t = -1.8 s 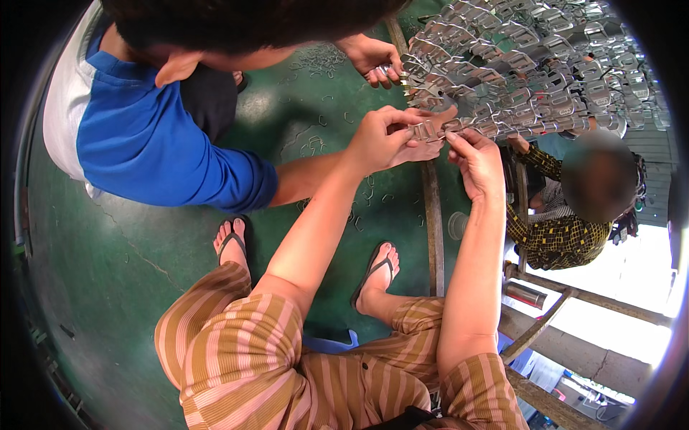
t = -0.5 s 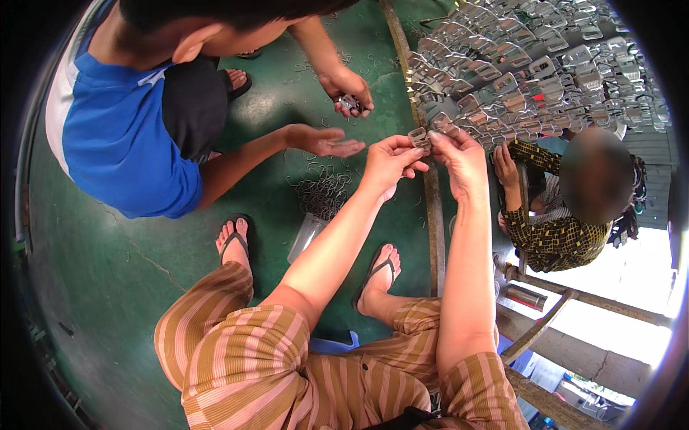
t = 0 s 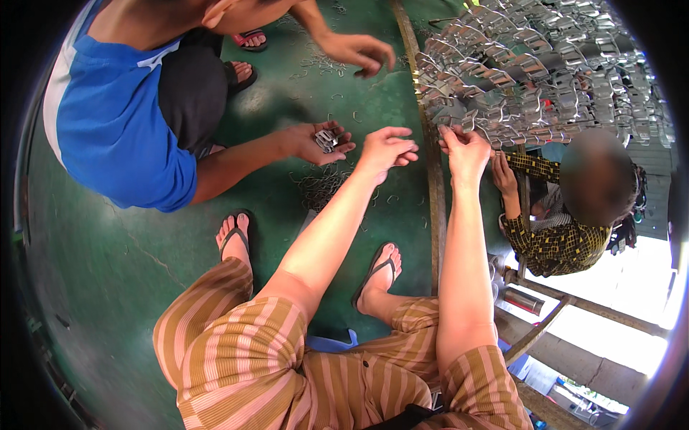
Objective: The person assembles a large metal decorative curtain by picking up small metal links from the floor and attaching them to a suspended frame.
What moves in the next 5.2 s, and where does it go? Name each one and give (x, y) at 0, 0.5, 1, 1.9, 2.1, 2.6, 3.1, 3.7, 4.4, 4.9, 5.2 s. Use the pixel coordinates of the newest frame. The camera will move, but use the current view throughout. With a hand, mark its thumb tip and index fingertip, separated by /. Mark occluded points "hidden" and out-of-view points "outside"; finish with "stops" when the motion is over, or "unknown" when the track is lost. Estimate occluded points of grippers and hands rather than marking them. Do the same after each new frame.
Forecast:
chain of silver metal buckles: (446, 127) (448, 129) (453, 129) (451, 141) (454, 144) (452, 143) (449, 143) (456, 148) (448, 150) (461, 137) (462, 138)
small wire hook: hidden hidden hidden hidden hidden hidden (375, 159) (406, 159) hidden hidden hidden
left hand: (413, 143)/(410, 133) (436, 130)/(438, 121) (444, 126)/(443, 120) (331, 189)/(331, 187) (337, 172)/(338, 160) (339, 163)/(338, 162) (376, 179)/(375, 180) (399, 161)/(397, 159) (441, 127)/(440, 120) (446, 136)/(443, 128) (445, 138)/(443, 130)
right hand: (443, 127)/(448, 130) (444, 133)/(449, 135) (449, 141)/(460, 138) (463, 132)/(465, 132) (464, 135)/(467, 136) (461, 134)/(466, 135) (458, 134)/(463, 134) (463, 139)/(464, 143) (454, 143)/(462, 139) (452, 144)/(463, 137) (454, 145)/(468, 138)

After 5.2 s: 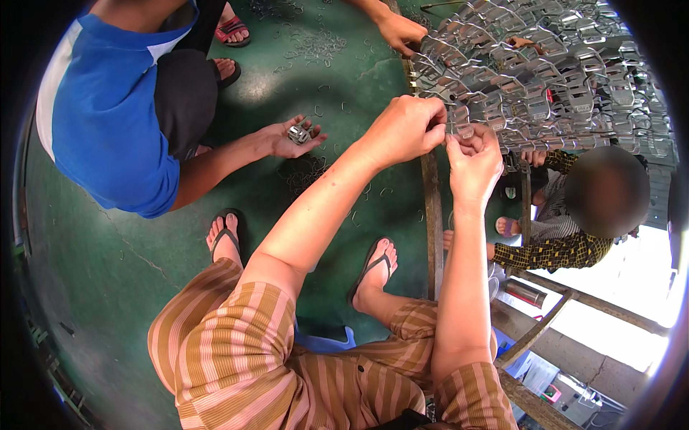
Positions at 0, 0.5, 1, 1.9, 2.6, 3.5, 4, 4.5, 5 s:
left hand: (440, 129)/(437, 120) (438, 129)/(436, 122) (294, 127)/(286, 128) (357, 179)/(355, 178) (351, 222)/(349, 216) (333, 202)/(336, 191) (311, 193)/(313, 188) (318, 204)/(318, 195) (322, 194)/(322, 190)

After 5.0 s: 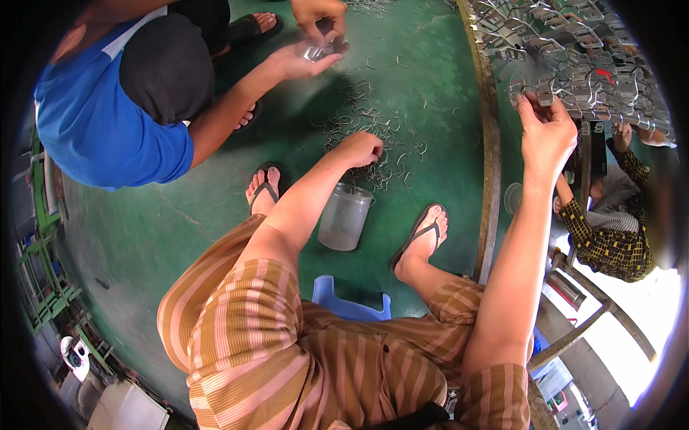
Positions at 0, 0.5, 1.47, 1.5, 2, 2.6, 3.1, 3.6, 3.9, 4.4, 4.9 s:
chain of silver metal buckles: (523, 92) (526, 94) (519, 84) (519, 84) (514, 78) (509, 74) (513, 69) (514, 64) (512, 59) (498, 59) (502, 71)
small wire hook: hidden hidden (489, 77) (490, 77) (499, 73) (497, 74) (502, 68) hidden hidden hidden hidden
left hand: (372, 151)/(373, 147) (349, 85)/(349, 87) (483, 84)/(480, 82) (485, 83)/(482, 82) (492, 78)/(489, 70) (488, 78)/(487, 70) (492, 69)/(495, 60) (491, 66)/(495, 57) (486, 63)/(492, 55) (478, 55)/(484, 51) (486, 68)/(491, 61)
right hand: (522, 98)/(528, 96) (523, 104)/(528, 98) (520, 89)/(525, 89) (521, 89)/(525, 89) (515, 81)/(522, 84) (509, 79)/(514, 80) (512, 73)/(521, 78) (510, 69)/(517, 77) (504, 63)/(511, 70) (500, 70)/(498, 69) (493, 72)/(493, 74)

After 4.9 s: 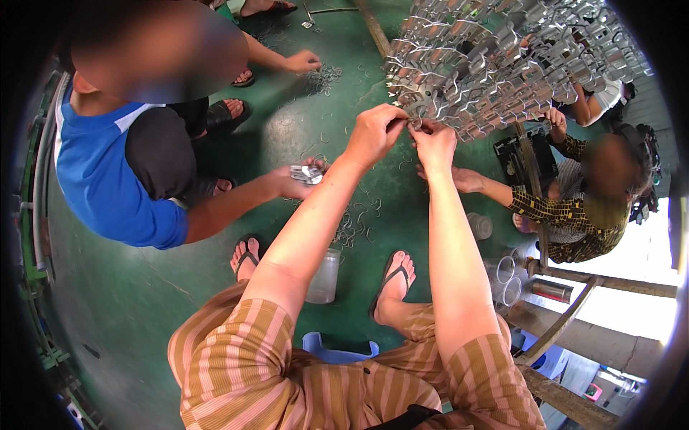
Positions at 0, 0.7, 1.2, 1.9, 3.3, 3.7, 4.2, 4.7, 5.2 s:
left hand: (403, 123)/(405, 116) (400, 118)/(404, 112) (398, 118)/(400, 112) (400, 122)/(399, 119) (400, 131)/(403, 127) (400, 125)/(400, 117) (401, 115)/(397, 111) (395, 116)/(391, 112) (388, 115)/(390, 111)
right hand: (412, 123)/(414, 125) (422, 122)/(417, 124) (405, 118)/(409, 118) (412, 122)/(415, 126) (412, 130)/(417, 129) (427, 138)/(424, 136) (419, 123)/(412, 127) (404, 116)/(402, 118) (404, 115)/(403, 116)

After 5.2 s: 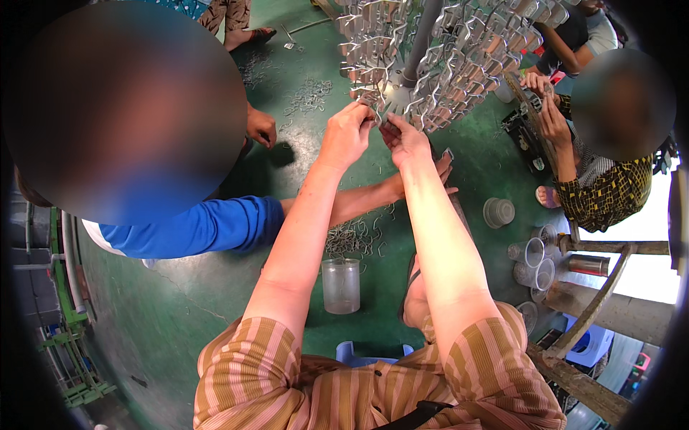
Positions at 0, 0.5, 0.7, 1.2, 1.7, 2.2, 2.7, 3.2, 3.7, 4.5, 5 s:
left hand: (370, 121)/(370, 116) (370, 123)/(370, 120) (372, 123)/(372, 121) (374, 124)/(374, 120) (377, 113)/(370, 114) (341, 88)/(339, 85) (394, 126)/(386, 117) (398, 126)/(391, 116) (384, 116)/(386, 109) (404, 134)/(406, 125) (407, 139)/(404, 135)
right hand: (390, 115)/(390, 116) (385, 115)/(388, 117) (387, 115)/(390, 118) (390, 116)/(386, 119) (385, 119)/(379, 119) (399, 124)/(392, 122) (406, 126)/(402, 126) (417, 136)/(413, 137) (414, 132)/(415, 129) (410, 120)/(428, 121) (408, 134)/(423, 129)

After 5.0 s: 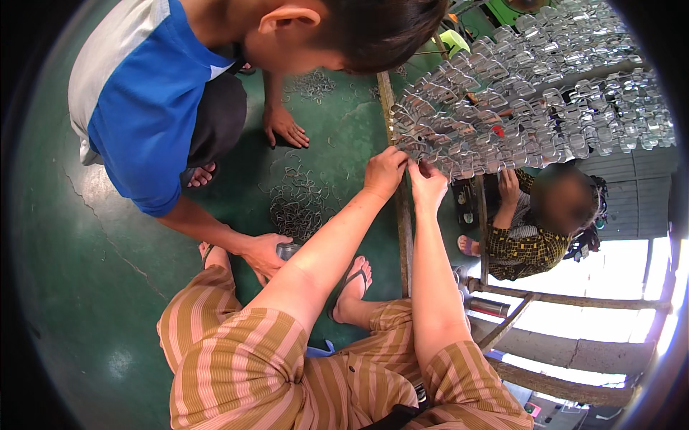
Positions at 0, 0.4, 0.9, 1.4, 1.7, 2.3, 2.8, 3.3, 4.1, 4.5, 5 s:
second chain of silver metal buckles: (416, 157) (413, 161) (410, 157) (411, 158) (413, 166) (426, 167) (430, 152) (425, 149) (465, 154) (452, 161) (451, 173)
left hand: (407, 163)/(406, 160) (404, 162)/(405, 158) (401, 159)/(402, 157) (403, 162)/(404, 159) (403, 166)/(405, 164) (401, 171)/(401, 169) (400, 167)/(400, 164) (360, 166)/(360, 163) (464, 143)/(462, 139) (353, 135)/(345, 136) (314, 190)/(312, 192)
right hand: (413, 160)/(420, 161) (406, 179)/(409, 168) (409, 182)/(411, 164) (410, 183)/(412, 165) (411, 185)/(414, 165) (437, 184)/(442, 177) (449, 149)/(454, 150) (448, 145)/(451, 146) (465, 162)/(471, 159) (477, 159)/(480, 156) (478, 179)/(483, 174)

